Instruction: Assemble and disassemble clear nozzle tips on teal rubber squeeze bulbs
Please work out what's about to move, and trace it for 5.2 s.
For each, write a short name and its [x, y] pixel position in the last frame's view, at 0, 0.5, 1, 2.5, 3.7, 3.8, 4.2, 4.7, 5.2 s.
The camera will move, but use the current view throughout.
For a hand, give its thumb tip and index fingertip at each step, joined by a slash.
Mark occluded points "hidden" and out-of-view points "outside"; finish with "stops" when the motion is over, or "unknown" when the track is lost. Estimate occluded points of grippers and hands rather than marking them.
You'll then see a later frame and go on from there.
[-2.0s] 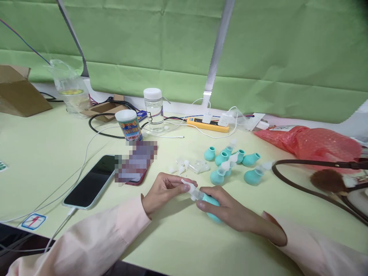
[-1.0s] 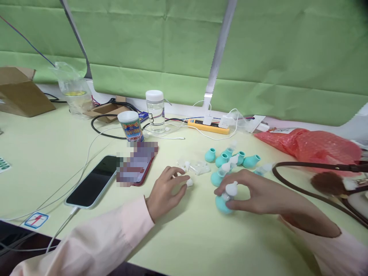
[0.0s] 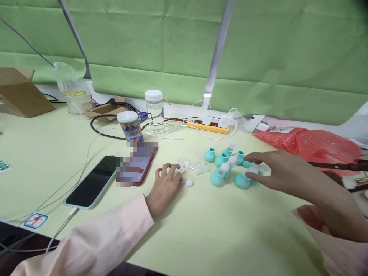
clear plastic nozzle tube: [197, 168] [196, 170] [195, 172] [190, 192] [195, 189] [195, 189] [195, 190] [191, 192] [190, 190]
left hand: [181, 181]/[181, 181] [180, 179]/[182, 182] [180, 181]/[181, 186] [185, 185]/[188, 185] [192, 190]/[195, 189] [191, 192]/[196, 189] [189, 196]/[199, 188] [195, 196]/[195, 187] [193, 194]/[196, 188]
right hand: [248, 172]/[243, 161] [192, 198]/[186, 176] [192, 195]/[189, 178] [190, 199]/[189, 192] [196, 186]/[195, 190] [196, 185]/[195, 191] [196, 184]/[197, 191] [195, 193]/[194, 193] [195, 191]/[192, 192]

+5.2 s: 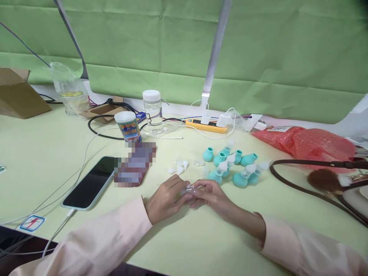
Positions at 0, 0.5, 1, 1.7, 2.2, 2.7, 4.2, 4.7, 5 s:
teal rubber squeeze bulb: [208, 155] [208, 155] [208, 155] [207, 157] [205, 154] [194, 208] [207, 194] stops
clear plastic nozzle tube: [188, 190] [189, 192] [187, 188] [187, 192] [185, 191] [175, 174] [189, 187] [189, 190] [189, 193]
left hand: [191, 194]/[194, 188] [190, 195]/[194, 187] [189, 191]/[191, 184] [188, 194]/[191, 187] [188, 193]/[190, 186] [179, 178]/[179, 166] [189, 186]/[185, 185] [192, 194]/[185, 188] [192, 199]/[186, 196]
right hand: [193, 191]/[191, 192] [191, 193]/[189, 192] [206, 155]/[207, 148] [216, 154]/[209, 154] [213, 151]/[210, 151] [196, 206]/[196, 203] [205, 195]/[201, 188] [200, 197]/[201, 188] [198, 205]/[198, 195]

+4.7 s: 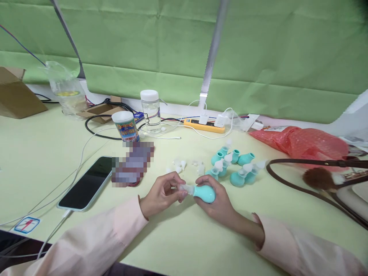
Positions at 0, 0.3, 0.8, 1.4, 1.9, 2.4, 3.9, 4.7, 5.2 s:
clear plastic nozzle tube: [187, 189] [187, 193] [190, 198] [192, 182] [189, 184] [188, 185] [193, 180] [192, 181] [192, 185]
white cone nozzle tip: [168, 169] [168, 169] [168, 169] [175, 173] [180, 177] [180, 177] [181, 167] [183, 173] [184, 177]
left hand: [190, 193]/[183, 188] [189, 198]/[184, 195] [190, 203]/[191, 202] [176, 189]/[172, 183] [183, 179]/[183, 176] [183, 178]/[184, 177] [183, 164]/[184, 169] [188, 171]/[185, 177] [189, 174]/[188, 181]
right hand: [198, 196]/[198, 187] [195, 204]/[196, 195] [198, 212]/[197, 203] [194, 193]/[195, 191] [193, 195]/[198, 196] [193, 197]/[197, 201] [197, 191]/[198, 190] [196, 190]/[198, 191] [196, 195]/[197, 197]

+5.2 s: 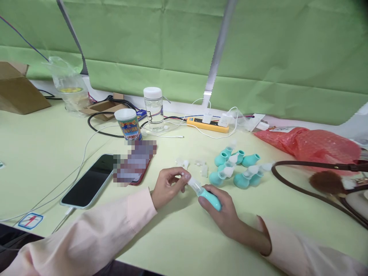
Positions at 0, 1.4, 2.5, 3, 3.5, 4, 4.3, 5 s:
teal rubber squeeze bulb: [211, 200] [212, 204] [164, 150] [168, 156] stops
clear plastic nozzle tube: [195, 186] [196, 190] [162, 144] [167, 149] stops
clear plastic nozzle tube: [204, 169] [204, 169] [204, 169] [204, 169] [204, 169] [204, 169] [204, 169] [195, 174]
white cone nozzle tip: [187, 178] [189, 183] [161, 141] [167, 143] stops
left hand: [193, 175]/[192, 182] [194, 183]/[196, 181] [166, 143]/[166, 143] [170, 149]/[170, 142] [172, 159]/[175, 150] [187, 190]/[190, 192] [191, 178]/[200, 175] [195, 177]/[199, 166]
right hand: [200, 196]/[201, 199] [201, 195]/[206, 207] [191, 216]/[183, 196] [190, 211]/[184, 186] [193, 206]/[189, 197] [194, 196]/[191, 190] [194, 194]/[192, 191] [199, 192]/[195, 192]

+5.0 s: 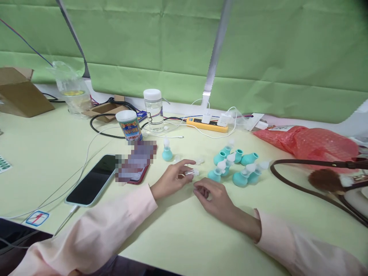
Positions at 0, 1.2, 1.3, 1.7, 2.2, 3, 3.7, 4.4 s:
clear plastic nozzle tube: [194, 172] [193, 182] stops
left hand: [194, 175]/[197, 165] [194, 185]/[195, 176] [194, 186]/[197, 178] [195, 186]/[195, 179] [195, 187]/[193, 180] [194, 186]/[193, 181] [195, 187]/[196, 182] [192, 187]/[195, 182]
right hand: [198, 190]/[194, 190] [199, 189]/[196, 187] [199, 189]/[196, 187] [199, 189]/[195, 187] [198, 191]/[194, 190] [197, 191]/[193, 191] [198, 193]/[192, 187] [242, 167]/[239, 161]

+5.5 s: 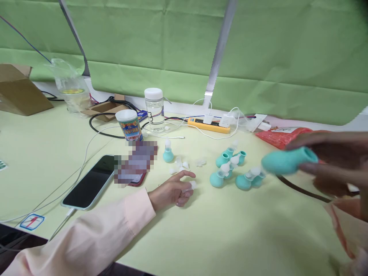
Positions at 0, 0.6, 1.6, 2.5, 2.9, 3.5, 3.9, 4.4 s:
teal rubber squeeze bulb: hidden [202, 215] [206, 200] [209, 212] [208, 217] [213, 199] [210, 194] [207, 199]
clear plastic nozzle tube: [191, 185] [189, 182] [192, 192] [194, 194] [202, 199] [203, 193] [198, 190] [192, 196]
white cone nozzle tip: [182, 169] [182, 169] [182, 169] [182, 169] [184, 172] [189, 179] [184, 184] hidden
left hand: [193, 185]/[195, 179] [192, 184]/[193, 181] [198, 200]/[198, 191] [198, 201]/[202, 194] [184, 178]/[188, 169] [190, 184]/[188, 177] [189, 179]/[194, 182] [197, 195]/[184, 202]

